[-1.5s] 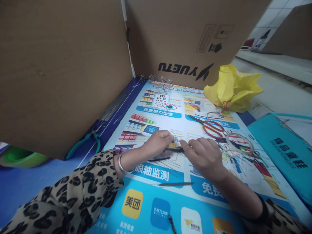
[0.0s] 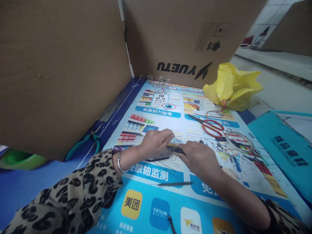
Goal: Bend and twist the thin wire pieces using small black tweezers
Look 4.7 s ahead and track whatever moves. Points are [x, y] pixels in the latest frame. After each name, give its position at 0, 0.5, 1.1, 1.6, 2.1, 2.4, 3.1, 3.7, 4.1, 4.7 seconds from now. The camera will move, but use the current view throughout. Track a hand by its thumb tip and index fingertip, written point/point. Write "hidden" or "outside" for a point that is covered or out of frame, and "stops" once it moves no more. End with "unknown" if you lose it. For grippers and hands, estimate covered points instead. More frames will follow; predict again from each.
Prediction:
small black pliers-style tweezers: [178, 150] [180, 154] [187, 141] [202, 126] [192, 128] [193, 128] [190, 129] [188, 132] stops
thin looped wire frame: [173, 145] [174, 147] [174, 142] [187, 138] [175, 139] [175, 140] [174, 141] [178, 144] stops
left hand: [172, 137]/[173, 139] [172, 144]/[176, 143] [171, 135]/[173, 136] [196, 125]/[190, 128] [164, 125]/[165, 127] [165, 129]/[165, 130] [165, 130]/[164, 133] [175, 130]/[173, 133] stops
right hand: [176, 153]/[179, 148] [176, 156]/[177, 157] [183, 143]/[183, 143] [192, 130]/[190, 132] [186, 127]/[188, 133] [188, 127]/[188, 131] [185, 129]/[185, 133] [185, 134]/[182, 132] stops

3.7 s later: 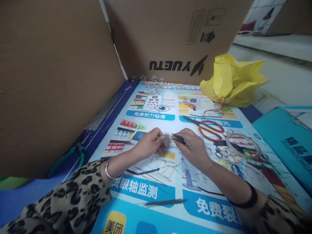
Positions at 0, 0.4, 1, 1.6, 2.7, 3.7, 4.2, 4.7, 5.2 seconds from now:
left hand: [165, 137]/[163, 140] [166, 136]/[163, 139] [165, 138]/[163, 141] [165, 138]/[163, 141] [167, 142]/[164, 142] [169, 146]/[166, 151] [167, 145]/[163, 148] stops
right hand: [177, 141]/[173, 139] [177, 140]/[173, 139] [176, 141]/[172, 140] [176, 143]/[171, 141] [177, 142]/[173, 141] [176, 140]/[176, 141] [179, 140]/[177, 136] [185, 142]/[184, 141] [185, 140]/[183, 141]

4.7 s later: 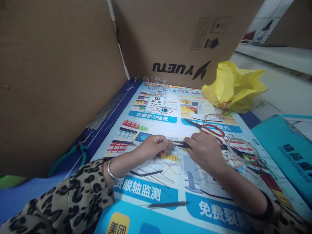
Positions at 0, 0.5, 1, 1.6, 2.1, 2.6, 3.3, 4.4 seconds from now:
small black pliers-style tweezers: [183, 144] [180, 146] [180, 147] [180, 148] [179, 151] [179, 151] [181, 149] [181, 148]
thin looped wire frame: [171, 155] [171, 157] [171, 158] [170, 159] [170, 161] [170, 161] [170, 158] [169, 157]
right hand: [187, 144]/[187, 144] [188, 143]/[186, 144] [187, 143]/[185, 144] [186, 144]/[185, 145] [185, 148]/[185, 149] [184, 149]/[187, 152] [184, 149]/[187, 151] [185, 148]/[188, 150]

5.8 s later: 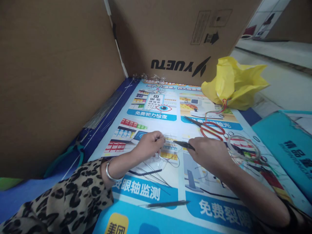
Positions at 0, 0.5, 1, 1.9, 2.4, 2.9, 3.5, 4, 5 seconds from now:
left hand: [162, 142]/[163, 144] [163, 140]/[163, 142] [162, 140]/[163, 143] [170, 143]/[170, 137] [169, 145]/[169, 143] [169, 145]/[169, 143] [169, 145]/[169, 143] [168, 145]/[169, 143] [167, 144]/[168, 141]
right hand: [190, 147]/[194, 149] [193, 145]/[195, 147] [190, 146]/[193, 148] [188, 144]/[191, 147] [186, 146]/[189, 149] [185, 145]/[188, 149] [184, 146]/[189, 149] [184, 145]/[188, 149] [189, 145]/[188, 149]

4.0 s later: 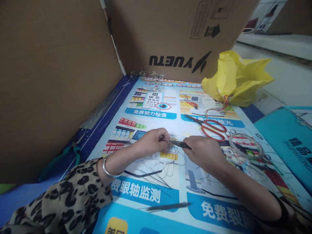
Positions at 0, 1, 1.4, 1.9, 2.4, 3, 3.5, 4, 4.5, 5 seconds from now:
left hand: [168, 145]/[169, 143] [167, 143]/[167, 140] [168, 144]/[168, 141] [166, 145]/[168, 141] [167, 144]/[167, 141] [166, 145]/[167, 142] [169, 140]/[165, 136] [170, 142]/[166, 138] [168, 144]/[169, 140] [166, 145]/[169, 142]
right hand: [185, 145]/[189, 149] [189, 145]/[189, 148] [188, 146]/[189, 148] [188, 148]/[190, 150] [191, 149]/[191, 151] [193, 149]/[190, 151] [187, 147]/[189, 148] [191, 145]/[191, 148] stops

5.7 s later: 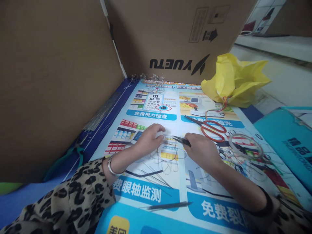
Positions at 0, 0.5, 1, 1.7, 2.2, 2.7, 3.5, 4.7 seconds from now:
small black pliers-style tweezers: [183, 141] [183, 140] [183, 139] [183, 141] [182, 140] [181, 138] [162, 185] hidden
short straight wire piece: hidden hidden hidden hidden hidden hidden [154, 153] [165, 148]
left hand: [162, 136]/[165, 132] [162, 137]/[165, 140] [159, 142]/[162, 143] [154, 171]/[151, 175] [146, 170]/[147, 176] unknown
right hand: [186, 143]/[187, 143] [185, 142]/[186, 142] [184, 143]/[186, 141] [184, 143]/[185, 141] [185, 142]/[186, 141] [181, 141]/[183, 143] [173, 183]/[172, 183] [175, 156]/[173, 156]

